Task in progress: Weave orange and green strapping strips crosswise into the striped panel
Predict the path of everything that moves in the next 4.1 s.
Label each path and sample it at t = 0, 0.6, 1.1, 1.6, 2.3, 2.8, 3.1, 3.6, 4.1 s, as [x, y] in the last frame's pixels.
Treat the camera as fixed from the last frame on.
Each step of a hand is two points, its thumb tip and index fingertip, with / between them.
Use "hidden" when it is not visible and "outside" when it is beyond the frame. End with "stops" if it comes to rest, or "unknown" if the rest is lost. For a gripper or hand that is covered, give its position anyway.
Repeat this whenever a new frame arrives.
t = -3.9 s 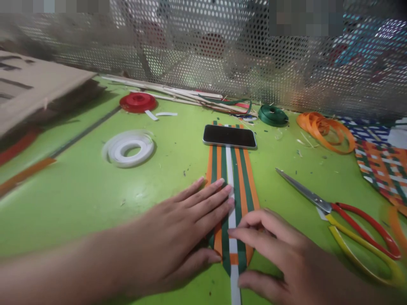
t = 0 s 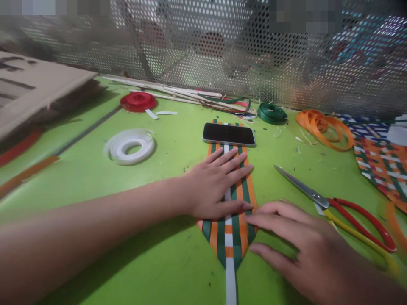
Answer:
right hand: [259, 239]/[245, 224] [256, 238]/[243, 235] [255, 235]/[242, 235] [250, 244]/[240, 237] [245, 242]/[231, 232] [241, 244]/[228, 235] [260, 222]/[249, 224] [257, 222]/[253, 227] [257, 224]/[252, 227]

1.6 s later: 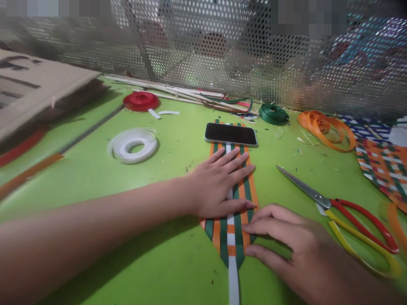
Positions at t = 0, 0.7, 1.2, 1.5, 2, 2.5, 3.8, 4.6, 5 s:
right hand: [252, 243]/[242, 236] [247, 241]/[233, 231] [243, 243]/[230, 234] [262, 221]/[251, 223] [259, 221]/[254, 226] [258, 224]/[254, 226] [267, 228]/[258, 224] [259, 227]/[256, 225] [258, 227]/[258, 228]

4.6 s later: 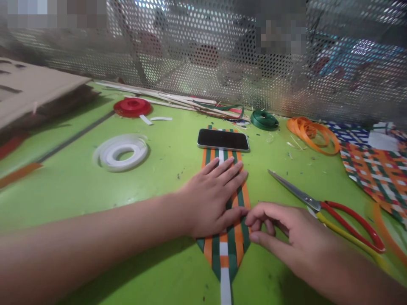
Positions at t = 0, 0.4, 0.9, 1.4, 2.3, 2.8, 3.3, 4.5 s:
right hand: [253, 234]/[250, 232] [252, 234]/[252, 235] [247, 241]/[243, 238] [248, 241]/[238, 243] [257, 204]/[253, 213] [257, 210]/[248, 215] [251, 214]/[238, 189] [227, 149]/[225, 132]

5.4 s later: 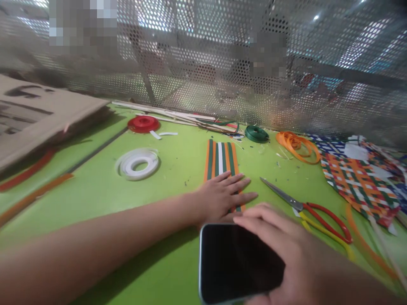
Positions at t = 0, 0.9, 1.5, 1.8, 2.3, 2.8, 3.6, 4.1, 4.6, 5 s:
black smartphone: [245, 263] [240, 259] [234, 247] [232, 242] [230, 234] [228, 223] [227, 214] [224, 196] [223, 179] [222, 171]
left hand: [247, 218]/[255, 197] [248, 218]/[258, 197] [249, 202]/[256, 194] [250, 202]/[256, 194] [250, 199]/[254, 192] [251, 184]/[254, 189] outside/[287, 297] [268, 304]/[290, 292] [266, 298]/[292, 294] [265, 298]/[292, 297]
right hand: [249, 276]/[233, 220] [234, 288]/[226, 237] [230, 274]/[225, 228] [227, 270]/[222, 224] [226, 260]/[223, 222] [224, 247]/[221, 213] [225, 238]/[220, 201] [222, 214]/[219, 185] [219, 195]/[217, 172] [219, 184]/[216, 165]

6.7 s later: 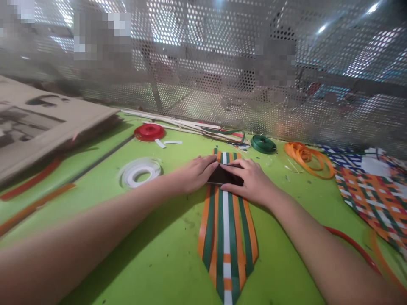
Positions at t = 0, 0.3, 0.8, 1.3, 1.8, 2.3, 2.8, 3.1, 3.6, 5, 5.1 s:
left hand: [218, 163]/[219, 160] [217, 162]/[218, 161] [218, 167]/[217, 162] [220, 167]/[218, 165] [219, 169]/[217, 160] [220, 230]/[220, 218] [220, 240]/[224, 207] [221, 240]/[225, 202] [220, 242]/[226, 204] unknown
right hand: [221, 186]/[220, 166] [222, 186]/[221, 167] [221, 186]/[220, 167] [222, 186]/[220, 168] [222, 186]/[221, 167] [221, 186]/[220, 166] [222, 186]/[221, 166] [222, 186]/[221, 167] [222, 185]/[222, 167] [246, 261]/[247, 219] [245, 263]/[246, 220]

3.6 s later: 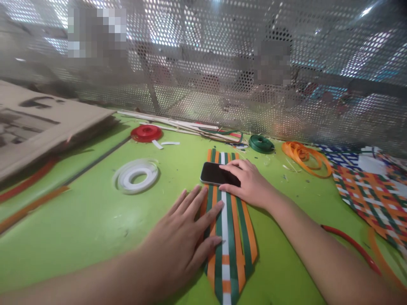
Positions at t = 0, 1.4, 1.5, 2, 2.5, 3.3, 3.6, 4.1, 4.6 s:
scissors with red and yellow handles: [328, 229] [328, 229] [328, 229] [328, 229] [328, 229] [328, 229] [314, 224] [367, 269] [329, 288]
right hand: [220, 186]/[220, 167] [245, 262]/[246, 219] [244, 264]/[245, 221] [242, 268]/[245, 220] [243, 266]/[258, 216] [290, 219]/[296, 206] [293, 216]/[299, 219] [389, 232]/[340, 214] [346, 245]/[323, 252]

